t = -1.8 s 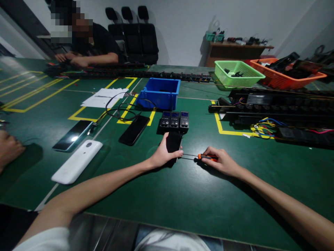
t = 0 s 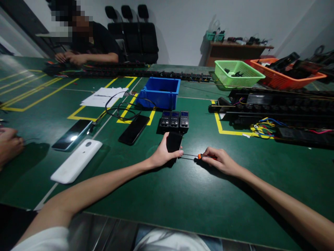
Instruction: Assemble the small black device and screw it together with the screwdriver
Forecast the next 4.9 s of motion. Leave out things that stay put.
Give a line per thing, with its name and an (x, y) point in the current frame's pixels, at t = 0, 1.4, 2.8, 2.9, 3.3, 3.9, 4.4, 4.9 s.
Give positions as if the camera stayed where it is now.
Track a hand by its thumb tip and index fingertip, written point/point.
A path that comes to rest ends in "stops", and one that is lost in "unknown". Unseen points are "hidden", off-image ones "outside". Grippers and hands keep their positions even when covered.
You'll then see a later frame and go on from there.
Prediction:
left hand: (183, 153)/(176, 139) (183, 152)/(176, 138) (179, 143)/(176, 137) (179, 144)/(176, 137) (180, 144)/(176, 137) (179, 144)/(176, 137) (180, 144)/(176, 137) (182, 149)/(177, 138)

